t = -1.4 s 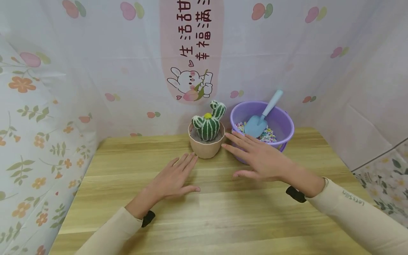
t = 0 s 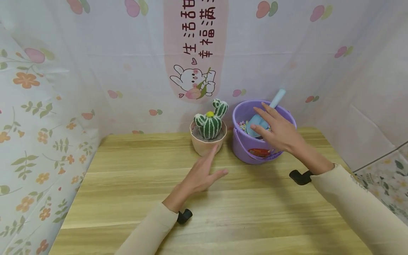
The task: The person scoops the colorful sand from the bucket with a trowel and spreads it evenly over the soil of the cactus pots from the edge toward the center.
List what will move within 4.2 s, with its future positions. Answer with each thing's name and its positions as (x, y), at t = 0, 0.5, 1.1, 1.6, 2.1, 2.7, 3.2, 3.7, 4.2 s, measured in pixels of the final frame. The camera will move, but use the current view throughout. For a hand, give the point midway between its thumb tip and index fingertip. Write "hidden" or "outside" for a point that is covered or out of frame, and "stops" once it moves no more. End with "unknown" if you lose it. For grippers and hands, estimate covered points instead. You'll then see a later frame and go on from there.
light blue trowel: (264, 115) (264, 115) (264, 115) (264, 115) (263, 116) (262, 115) (263, 116) (269, 112) (276, 106)
left hand: (225, 156) (231, 149) (235, 143) (239, 140) (242, 137) (246, 135) stops
right hand: (256, 117) (262, 106) (272, 94) (286, 87) (285, 89) (278, 91) (276, 93) (287, 89) (289, 87)

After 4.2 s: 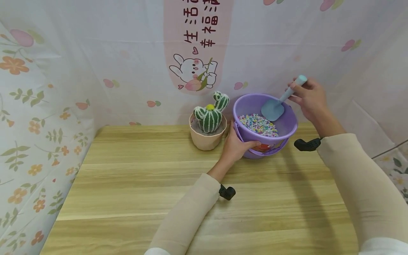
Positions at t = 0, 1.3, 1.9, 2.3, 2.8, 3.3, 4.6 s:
light blue trowel: (280, 101) (272, 109) (270, 115) (268, 119) (269, 120) (268, 119) (267, 115)
right hand: (294, 81) (284, 92) (279, 96) (275, 99) (277, 98) (280, 96) (284, 93)

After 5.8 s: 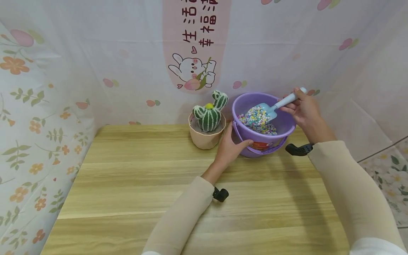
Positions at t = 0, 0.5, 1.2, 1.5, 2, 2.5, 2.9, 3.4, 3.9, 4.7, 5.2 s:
light blue trowel: (273, 108) (275, 109) (273, 113) (273, 116) (271, 124) (266, 132) (259, 138) (252, 145) (247, 151) (240, 153) (238, 151)
cactus in a peach pot: (207, 126) (207, 126) (207, 126) (207, 126) (207, 126) (207, 126) (207, 126) (208, 126) (207, 125) (205, 130) (201, 136)
left hand: (245, 129) (240, 129) (230, 131) (225, 132) (220, 135) (212, 132) (205, 129) (203, 127) (203, 127) (200, 130) (196, 135)
right hand: (298, 89) (301, 89) (303, 95) (305, 98) (303, 109) (299, 118) (291, 126) (285, 136) (278, 141) (270, 145) (267, 143)

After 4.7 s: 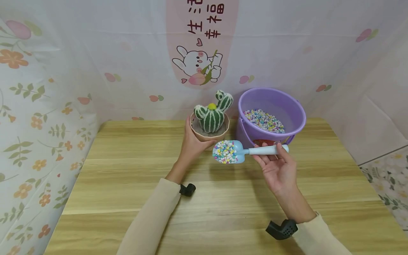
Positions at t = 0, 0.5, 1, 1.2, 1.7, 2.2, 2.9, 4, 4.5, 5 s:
light blue trowel: (247, 151) (245, 149) (243, 147) (243, 146) (243, 143) (242, 141) (232, 139) (227, 132) stops
cactus in a peach pot: (210, 127) (206, 133) (202, 138) (200, 140) (197, 143) (194, 144) (187, 145) stops
left hand: (204, 127) (200, 132) (197, 137) (195, 139) (190, 142) (187, 144) (180, 145) stops
right hand: (278, 144) (276, 141) (273, 139) (273, 138) (275, 135) (272, 134) (262, 130) (253, 119) stops

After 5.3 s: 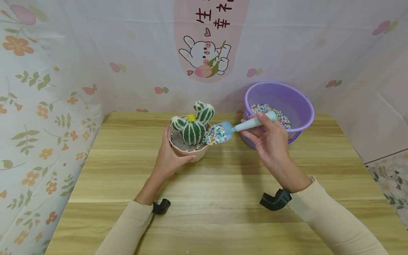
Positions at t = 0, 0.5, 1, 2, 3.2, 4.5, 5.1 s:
light blue trowel: (234, 129) (233, 129) (233, 130) (231, 132) (224, 135) (223, 133) (230, 126)
right hand: (261, 114) (260, 112) (260, 112) (256, 111) (247, 112) (248, 110) (259, 103)

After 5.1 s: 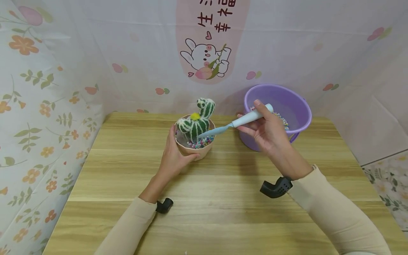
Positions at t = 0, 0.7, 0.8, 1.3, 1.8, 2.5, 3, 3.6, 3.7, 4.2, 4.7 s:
light blue trowel: (229, 126) (247, 112) (249, 111) (264, 103) (278, 96) (285, 99) (285, 101) (282, 102) (282, 101) (276, 98) (270, 99)
right hand: (259, 104) (278, 92) (281, 90) (299, 83) (320, 77) (324, 81) (320, 83) (313, 84) (312, 83) (301, 82) (287, 85)

